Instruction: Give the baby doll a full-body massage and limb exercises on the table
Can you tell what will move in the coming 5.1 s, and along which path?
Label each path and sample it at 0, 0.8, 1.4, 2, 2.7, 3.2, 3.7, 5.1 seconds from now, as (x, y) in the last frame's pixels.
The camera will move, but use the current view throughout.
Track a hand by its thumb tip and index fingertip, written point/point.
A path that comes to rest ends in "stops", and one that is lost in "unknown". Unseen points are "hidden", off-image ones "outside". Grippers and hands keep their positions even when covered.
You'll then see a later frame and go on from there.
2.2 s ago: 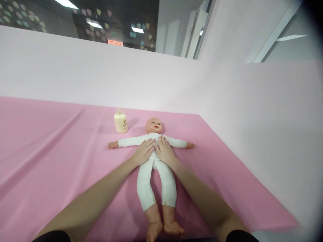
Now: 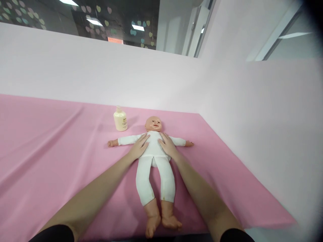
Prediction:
left hand: (148, 142)/(150, 136) (144, 140)/(145, 136) (139, 140)/(139, 135) (141, 140)/(142, 135) (141, 140)/(142, 136) (141, 140)/(142, 135) (160, 154)/(165, 148) (148, 142)/(150, 138)
right hand: (159, 139)/(159, 133) (168, 138)/(167, 136) (170, 139)/(170, 136) (150, 147)/(150, 138) (131, 199)/(125, 189) (157, 143)/(155, 136) (163, 139)/(163, 134) (168, 138)/(167, 136)

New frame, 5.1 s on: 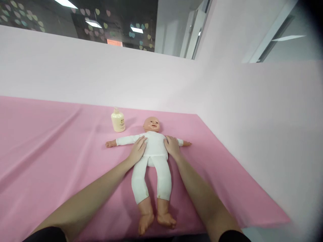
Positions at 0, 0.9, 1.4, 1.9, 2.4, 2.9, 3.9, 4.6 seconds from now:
left hand: (145, 143)/(148, 139) (126, 137)/(122, 132) unknown
right hand: (166, 139)/(164, 137) (176, 138)/(183, 133) (178, 134)/(188, 133) (174, 137)/(182, 127) (170, 141)/(165, 133) (179, 133)/(186, 130) (176, 135)/(181, 130) (167, 139)/(164, 132)

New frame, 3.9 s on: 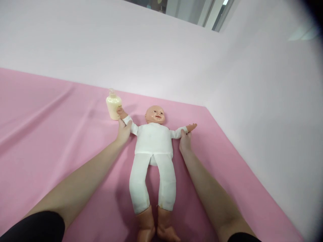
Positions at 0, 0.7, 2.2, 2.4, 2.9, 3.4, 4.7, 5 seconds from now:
left hand: (131, 121)/(127, 115) (143, 129)/(147, 120) (133, 122)/(129, 116) (136, 123)/(129, 117) (138, 125)/(128, 115) stops
right hand: (182, 130)/(188, 125) (171, 135)/(168, 126) (179, 130)/(186, 123) (177, 130)/(187, 123) (176, 131)/(186, 123) (176, 131)/(185, 122) stops

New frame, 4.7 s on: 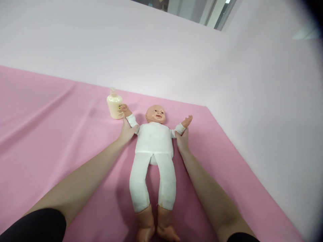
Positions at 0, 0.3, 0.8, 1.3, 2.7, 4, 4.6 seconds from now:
left hand: (138, 126)/(128, 112) (138, 126)/(129, 113) (138, 126)/(130, 113) (139, 127)/(133, 114) (140, 127)/(138, 113) (141, 127)/(141, 115) (138, 130)/(145, 119)
right hand: (176, 131)/(184, 121) (176, 131)/(184, 121) (175, 131)/(181, 124) (175, 132)/(180, 123) (174, 132)/(176, 123) (174, 133)/(174, 124) (174, 133)/(171, 125)

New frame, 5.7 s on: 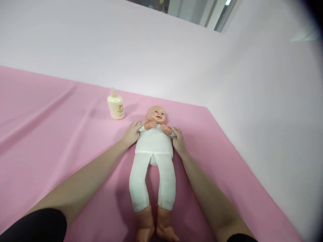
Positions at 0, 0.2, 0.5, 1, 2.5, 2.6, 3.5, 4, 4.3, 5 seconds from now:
right hand: (174, 136)/(168, 127) (174, 136)/(168, 127) (174, 136)/(168, 127) (174, 136)/(169, 127) (175, 137)/(168, 127) (174, 135)/(170, 126) (183, 128)/(191, 120) (173, 135)/(169, 125) stops

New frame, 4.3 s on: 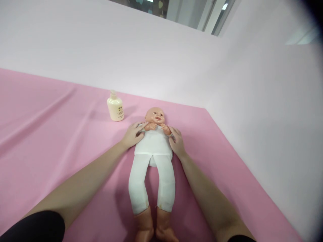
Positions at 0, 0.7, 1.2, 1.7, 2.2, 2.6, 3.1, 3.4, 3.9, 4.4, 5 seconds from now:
left hand: (143, 132)/(148, 123) (143, 129)/(146, 122) (143, 130)/(146, 123) (142, 130)/(146, 123) (142, 130)/(146, 123) (142, 130)/(146, 123) (142, 130)/(146, 123) (142, 129)/(146, 123) (140, 129)/(145, 123) (142, 129)/(145, 123) (128, 121)/(124, 114)
right hand: (171, 137)/(167, 126) (171, 136)/(168, 126) (171, 137)/(168, 126) (172, 137)/(168, 126) (172, 137)/(168, 126) (172, 137)/(168, 126) (172, 137)/(168, 126) (172, 137)/(168, 126) (172, 137)/(169, 126) (172, 137)/(169, 126) (183, 131)/(188, 124)

